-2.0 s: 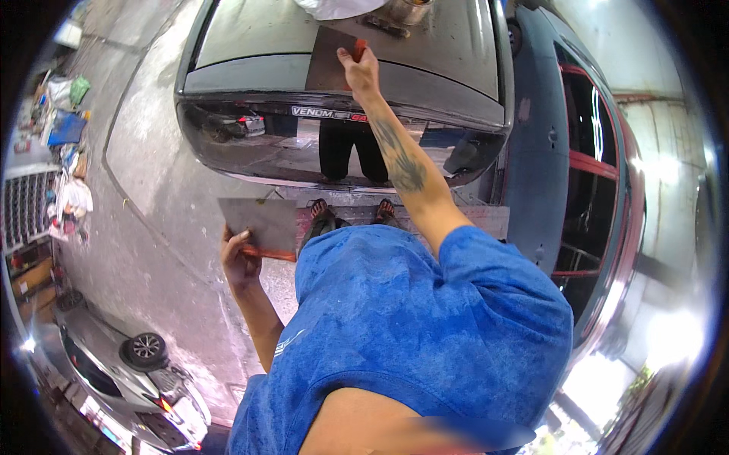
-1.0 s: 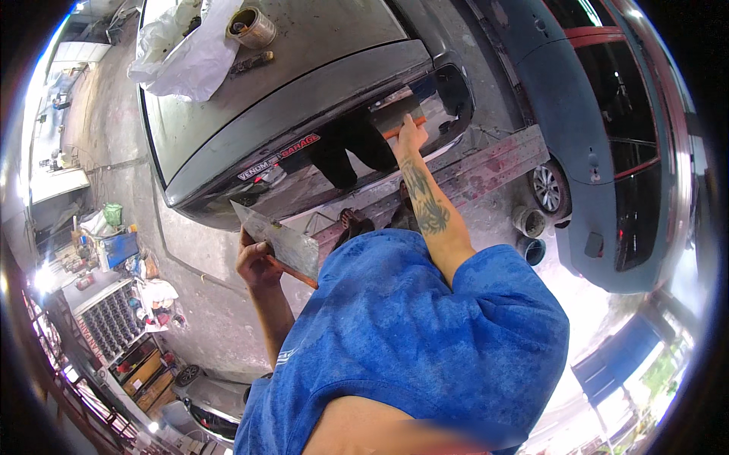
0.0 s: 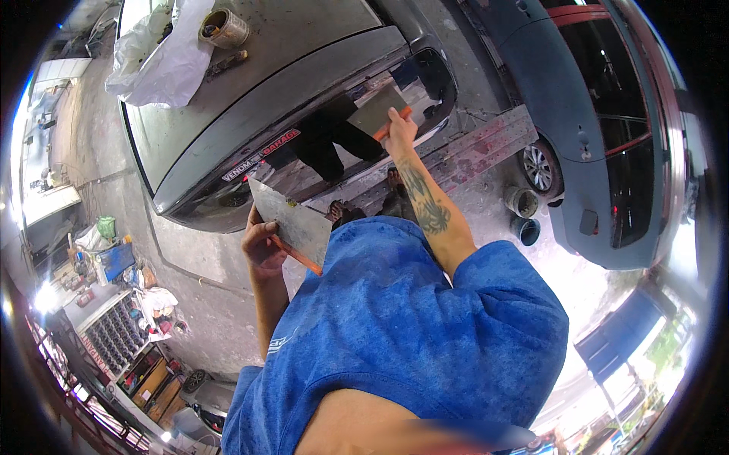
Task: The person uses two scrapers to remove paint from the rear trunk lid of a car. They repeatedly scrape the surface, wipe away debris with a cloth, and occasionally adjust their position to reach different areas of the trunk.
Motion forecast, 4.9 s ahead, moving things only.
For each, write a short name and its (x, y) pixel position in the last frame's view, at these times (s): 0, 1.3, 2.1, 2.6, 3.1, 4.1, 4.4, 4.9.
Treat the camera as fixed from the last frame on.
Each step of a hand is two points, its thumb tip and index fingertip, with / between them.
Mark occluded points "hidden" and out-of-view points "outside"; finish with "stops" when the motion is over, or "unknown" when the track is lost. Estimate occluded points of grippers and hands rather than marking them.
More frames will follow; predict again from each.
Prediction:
small orange-handled metal scraper: (379, 111) (472, 134) (532, 172) (441, 236) (415, 94) (397, 82) (345, 83) (405, 46)
wide orange-handled metal scraper: (292, 224) (304, 219) (325, 216) (379, 220) (365, 232) (355, 231) (351, 236) (345, 237)
left hand: (267, 230)/(271, 195) (280, 222)/(287, 187) (293, 215)/(307, 180) (345, 219)/(364, 183) (330, 236)/(337, 199) (325, 238)/(324, 205) (321, 243)/(319, 209) (319, 242)/(312, 210)
right hand: (391, 108)/(393, 105) (483, 141)/(485, 138) (544, 188)/(550, 177) (453, 278)/(443, 240) (423, 89)/(421, 88) (405, 76)/(402, 83) (353, 71)/(353, 86) (405, 54)/(407, 57)

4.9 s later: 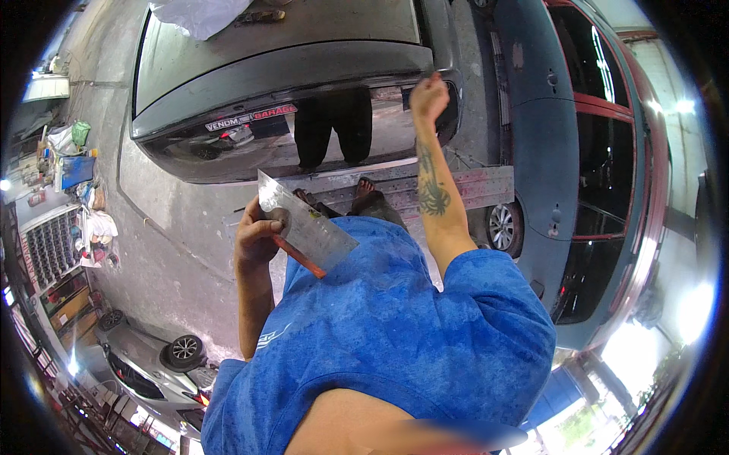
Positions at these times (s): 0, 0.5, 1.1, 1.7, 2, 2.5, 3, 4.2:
small orange-handled metal scraper: (431, 71) (362, 95) (374, 173) (353, 120) (330, 120) (321, 103) (359, 123) (383, 84)
wide orange-handled metal scraper: (304, 226) (316, 213) (316, 165) (287, 126) (285, 134) (289, 93) (341, 107) (365, 71)
white plastic bag of paint scrapings: (199, 15) (199, 15) (199, 15) (199, 15) (199, 15) (199, 15) outside (108, 132)
left hand: (277, 222)/(282, 188) (276, 227)/(288, 191) (277, 179)/(284, 145) (284, 158)/(269, 140) (291, 156)/(276, 135) (271, 116)/(272, 94) outside/(177, 1) unknown
right hand: (427, 78)/(427, 81) (362, 75)/(367, 79) (379, 168)/(364, 156) (369, 110)/(373, 95) (337, 112)/(342, 98) (334, 91)/(334, 84) (371, 119)/(368, 115) (400, 75)/(396, 79)

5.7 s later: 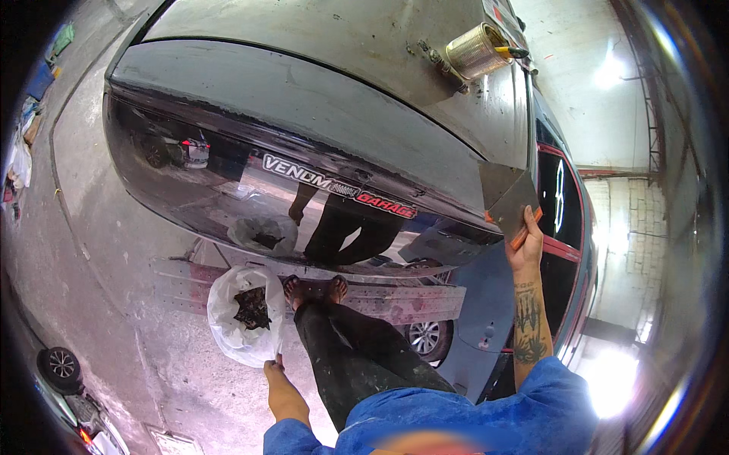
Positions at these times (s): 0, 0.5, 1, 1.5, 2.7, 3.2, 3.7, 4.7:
small orange-handled metal scraper: (515, 208) (501, 175) (497, 165) stops
wide orange-handled metal scraper: (501, 191) (488, 173) (484, 177) stops
open tin can: (477, 52) (477, 52) (477, 52) (473, 50) (235, 369) (189, 311) (203, 309) (212, 316)
left hand: (265, 354)/(266, 352) (272, 346)/(272, 347) (282, 341)/(282, 343) (282, 346)/(276, 344) (260, 374)/(206, 359) (200, 303)/(174, 321) (212, 300)/(192, 314) (420, 167)/(409, 177)
right hand: (530, 209)/(522, 202) (506, 173)/(509, 165) (504, 114)/(531, 95) (469, 48)/(518, 39) (258, 355)/(205, 356) (354, 317)/(347, 290) (376, 324)/(375, 300) (471, 178)/(497, 164)

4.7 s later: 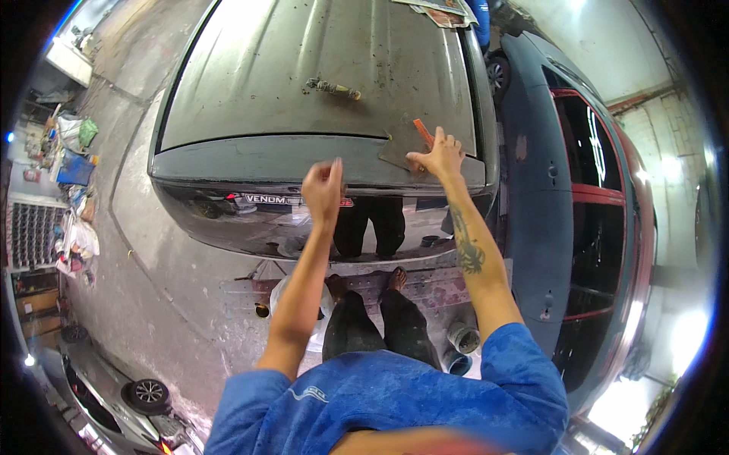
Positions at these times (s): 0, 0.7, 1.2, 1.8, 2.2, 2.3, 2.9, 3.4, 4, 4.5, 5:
small orange-handled metal scraper: (410, 134) (410, 134) (431, 119) (404, 149) (389, 159) (389, 162) (407, 111) (383, 141) (335, 158) (293, 163) (385, 102)
dirty paintbrush: (335, 89) (328, 82) (326, 162) (353, 148) (364, 168) (364, 174) (371, 156) (304, 151) (307, 167) (292, 187) (266, 321)
left hand: (337, 166)/(337, 175) (341, 84)/(329, 93) (336, 160)/(330, 162) (363, 166)/(359, 159) (370, 174)/(364, 162) (372, 175)/(365, 161) (372, 178)/(361, 157) (316, 172)/(296, 169) (325, 173)/(304, 171) (310, 190)/(286, 191) (285, 316)/(280, 325)
right hand: (413, 153)/(441, 131) (410, 147)/(433, 125) (434, 123)/(436, 125) (419, 149)/(415, 142) (404, 158)/(398, 151) (406, 159)/(399, 154) (418, 117)/(412, 113) (402, 143)/(391, 142) (355, 159)/(349, 158) (321, 156)/(321, 155) (423, 94)/(418, 98)

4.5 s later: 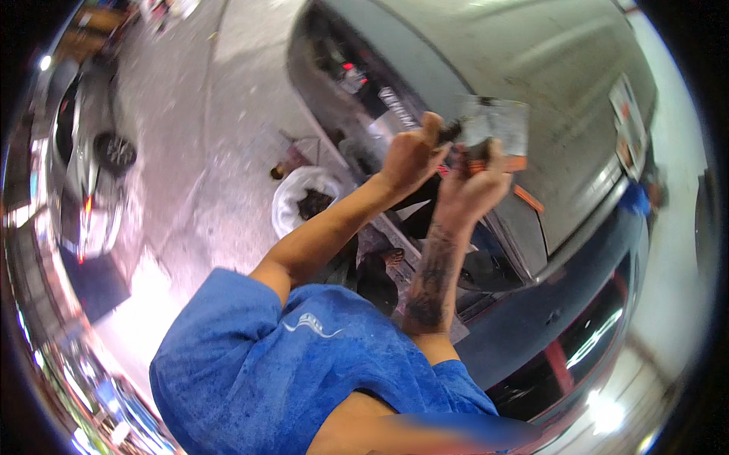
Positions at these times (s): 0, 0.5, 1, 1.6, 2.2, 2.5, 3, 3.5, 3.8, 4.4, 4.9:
small orange-handled metal scraper: (494, 132) (565, 168) hidden hidden hidden hidden (571, 271) (555, 225) (571, 198) (587, 202) (569, 220)
wide orange-handled metal scraper: (529, 189) (529, 189) (529, 189) (529, 189) (529, 189) (529, 189) (529, 189) (529, 189) (538, 181) (533, 154) (534, 177)
dirty paintbrush: (448, 134) (280, 191) (259, 169) (271, 166) hidden hidden hidden hidden hidden hidden hidden
left hand: (448, 148)/(434, 129) (294, 201)/(282, 203) (264, 177)/(257, 177) (265, 169)/(260, 164) (266, 160)/(263, 156) (374, 210)/(377, 205) (518, 193)/(502, 167) (518, 182)/(500, 157) (515, 176)/(495, 148) (502, 136)/(488, 119) (499, 145)/(495, 128)
right hand: (494, 143)/(492, 142) (572, 185)/(567, 183) (570, 234)/(570, 233) (549, 218)/(547, 215) (568, 218)/(565, 213) (608, 280)/(606, 270) (572, 280)/(574, 275) (562, 229)/(565, 227) (578, 206)/(579, 203) (588, 209)/(588, 207) (573, 223)/(574, 222)

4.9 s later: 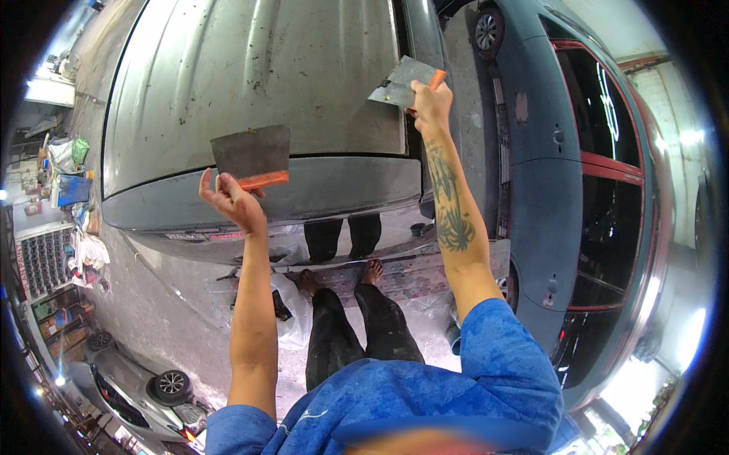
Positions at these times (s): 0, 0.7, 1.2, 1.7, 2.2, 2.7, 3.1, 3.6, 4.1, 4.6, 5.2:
small orange-handled metal scraper: (407, 84) (408, 13) (394, 5) (393, 37) (389, 95) (346, 71) (347, 45) (352, 35) (351, 19) outside (252, 43)
wide orange-handled metal scraper: (253, 157) (268, 155) (268, 152) (266, 153) (262, 156) (245, 159) (247, 165) (252, 160) (249, 156) stops
left hand: (223, 174)/(209, 169) (240, 178)/(229, 172) (244, 180)/(233, 173) (247, 180)/(235, 172) (247, 178)/(237, 170) (240, 176)/(226, 171) (254, 172)/(242, 166) (264, 170)/(252, 164) stops
right hand: (412, 80)/(416, 76) (410, 9)/(413, 8) outside (394, 29)/(393, 24) (390, 89)/(390, 80) (348, 58)/(348, 64) (345, 39)/(345, 33) (349, 29)/(354, 22) (344, 9)/(347, 5) outside (264, 29)/(269, 29)

